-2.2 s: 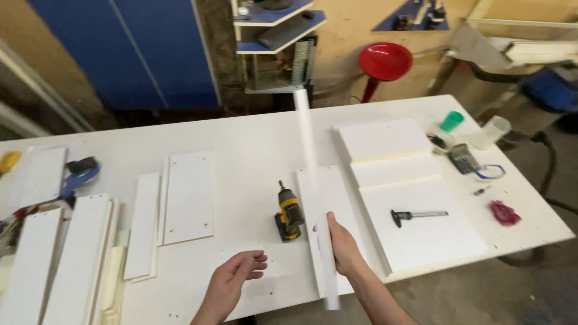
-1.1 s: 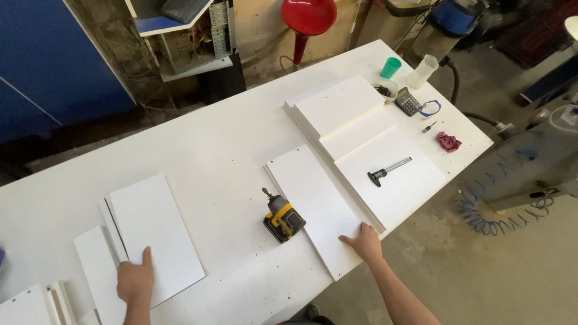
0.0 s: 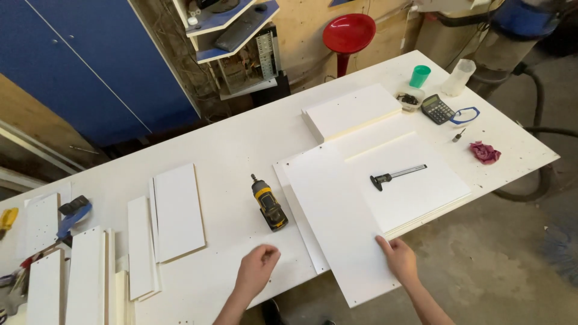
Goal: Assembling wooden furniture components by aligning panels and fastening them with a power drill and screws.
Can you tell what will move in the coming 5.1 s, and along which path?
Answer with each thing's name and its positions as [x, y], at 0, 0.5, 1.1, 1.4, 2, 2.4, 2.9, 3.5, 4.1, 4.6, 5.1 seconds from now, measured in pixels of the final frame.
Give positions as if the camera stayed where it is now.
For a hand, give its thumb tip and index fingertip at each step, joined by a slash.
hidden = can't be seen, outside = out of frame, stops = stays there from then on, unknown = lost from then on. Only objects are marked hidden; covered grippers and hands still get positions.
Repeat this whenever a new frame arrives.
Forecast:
white drilled panel: [339, 221] [397, 272] [393, 274] [387, 280] outside outside [241, 317] outside outside outside [236, 284]
left hand: [277, 250]/[277, 248] [324, 196]/[320, 210] [319, 219]/[317, 214] [313, 222]/[312, 228] [274, 276]/[270, 270] [242, 286]/[243, 288] outside outside [124, 324]/outside [127, 312]/[156, 311] [210, 262]/[209, 271]
right hand: [379, 236]/[387, 253] [432, 292]/[439, 310] [432, 294]/[438, 309] [430, 298]/[436, 315] outside outside outside outside outside outside outside/[263, 316]

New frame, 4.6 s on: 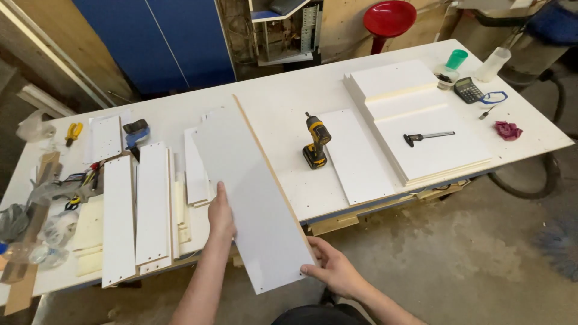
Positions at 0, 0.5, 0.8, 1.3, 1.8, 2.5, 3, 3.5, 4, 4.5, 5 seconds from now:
white drilled panel: [253, 194] [284, 201] [285, 183] [280, 163] [281, 158] [279, 150] stops
yellow and black cordless drill: [316, 142] [316, 142] [316, 142] [316, 142] [316, 138] [299, 184] [298, 188] [298, 189] [298, 189] [328, 180] [330, 185]
left hand: [220, 182]/[234, 193] [263, 181]/[257, 193] [270, 181]/[268, 188] [268, 204]/[271, 211] [270, 191]/[269, 210] [275, 195]/[280, 173] [275, 197]/[279, 179] [277, 195]/[279, 178] [276, 195]/[278, 180] [304, 185]/[309, 171] [308, 187]/[314, 172]
right hand: [304, 269]/[301, 242] [318, 228]/[312, 219] [321, 200]/[316, 197] [311, 184]/[313, 185] [307, 139]/[313, 138] [282, 194]/[291, 193] [281, 194]/[290, 195] [284, 194]/[292, 196] [283, 194]/[291, 196] [314, 186]/[320, 189] [316, 188]/[324, 191]

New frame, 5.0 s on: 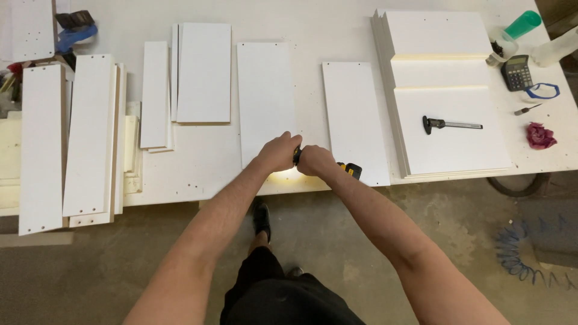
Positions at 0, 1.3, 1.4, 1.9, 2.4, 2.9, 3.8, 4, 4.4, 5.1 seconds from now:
yellow and black cordless drill: [318, 161] [308, 69] [299, 47] [271, 31] [272, 34] [270, 36] [305, 35] stops
left hand: [290, 161]/[302, 142] [276, 63]/[290, 46] [266, 41]/[281, 24] [241, 26]/[252, 10] [242, 27]/[252, 13] [243, 29]/[249, 15] [278, 25]/[287, 14] [278, 27]/[287, 16] stops
right hand: [300, 162]/[309, 165] [288, 67]/[295, 73] [280, 45]/[286, 52] [256, 30]/[260, 37] [256, 35]/[262, 41] [253, 36]/[262, 44] [289, 30]/[294, 37] stops

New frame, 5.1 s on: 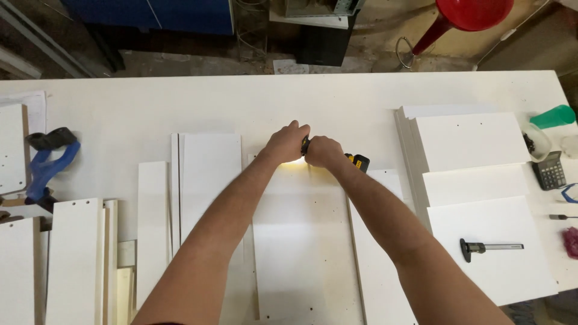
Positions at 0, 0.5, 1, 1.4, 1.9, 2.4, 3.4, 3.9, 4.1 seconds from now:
white drilled panel: [377, 257] [377, 257] [441, 290] [407, 277] [377, 248] stops
yellow and black cordless drill: [326, 153] [377, 275] outside [450, 320] [382, 176] [375, 171] [372, 168] [395, 175] [415, 180]
left hand: [298, 151]/[307, 134] [313, 273]/[313, 256] [381, 301]/[383, 253] [361, 299]/[363, 249] [354, 171]/[373, 149] [347, 167]/[360, 155] [347, 165]/[355, 157] [371, 160]/[386, 156] [389, 162]/[405, 159]
right hand: [310, 153]/[314, 156] [364, 265]/[369, 272] outside [440, 318]/[434, 310] [360, 174]/[365, 175] [357, 168]/[360, 174] [352, 168]/[356, 172] [379, 172]/[385, 181] [396, 174]/[402, 182]

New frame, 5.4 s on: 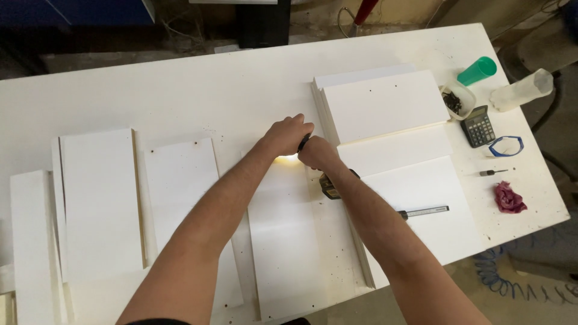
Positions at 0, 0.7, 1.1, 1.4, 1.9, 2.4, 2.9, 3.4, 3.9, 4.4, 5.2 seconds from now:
yellow and black cordless drill: [320, 159] [344, 210] [346, 318] [318, 313] [305, 312] [305, 301] [306, 300] [315, 308] [354, 302] stops
left hand: [292, 142]/[307, 136] [296, 276]/[291, 252] [285, 301]/[288, 271] outside/[303, 291] outside/[287, 308] [274, 310]/[289, 286] [274, 308]/[285, 290] [281, 305]/[299, 283] [323, 301]/[346, 283] [322, 301]/[340, 285] [324, 303]/[339, 286]
right hand: [306, 151]/[307, 163] [329, 210]/[335, 217] [336, 323]/[340, 314] [299, 318]/[309, 307] [285, 310]/[295, 302] [286, 307]/[293, 300] [286, 300]/[293, 294] [290, 306]/[300, 297] [333, 291]/[340, 292] [334, 308]/[338, 304] [332, 300]/[337, 293]

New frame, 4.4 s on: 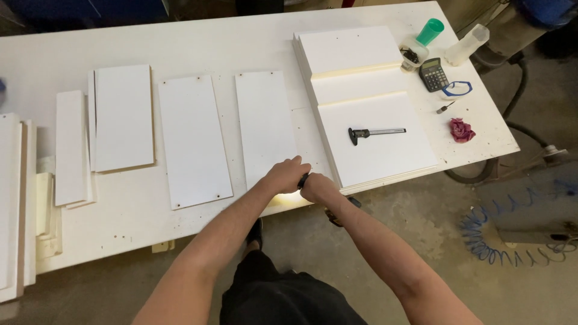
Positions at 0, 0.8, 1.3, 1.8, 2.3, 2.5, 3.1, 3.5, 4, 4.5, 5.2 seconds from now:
white drilled panel: [267, 130] [267, 130] [267, 130] [267, 130] [261, 132] [260, 134] [242, 123] [236, 170] [219, 199] [171, 164] [188, 148]
yellow and black cordless drill: [320, 191] [319, 191] [328, 152] [316, 131] stops
left hand: [294, 187]/[309, 175] [295, 186]/[308, 174] [231, 230]/[226, 221] [239, 203]/[233, 197] [245, 154]/[237, 155] [243, 147]/[236, 154] [239, 150]/[241, 152] [241, 205]/[236, 199] [212, 227]/[208, 219] [141, 192]/[151, 202] [166, 187]/[162, 191]
right hand: [304, 191]/[309, 195] [303, 191]/[310, 191] [318, 155]/[324, 151] [309, 130]/[315, 128] [282, 169]/[299, 165] [280, 151]/[296, 159] [268, 141]/[278, 143] [279, 145]/[287, 133] [255, 214]/[254, 225] [193, 178]/[213, 184] [207, 175]/[225, 175]

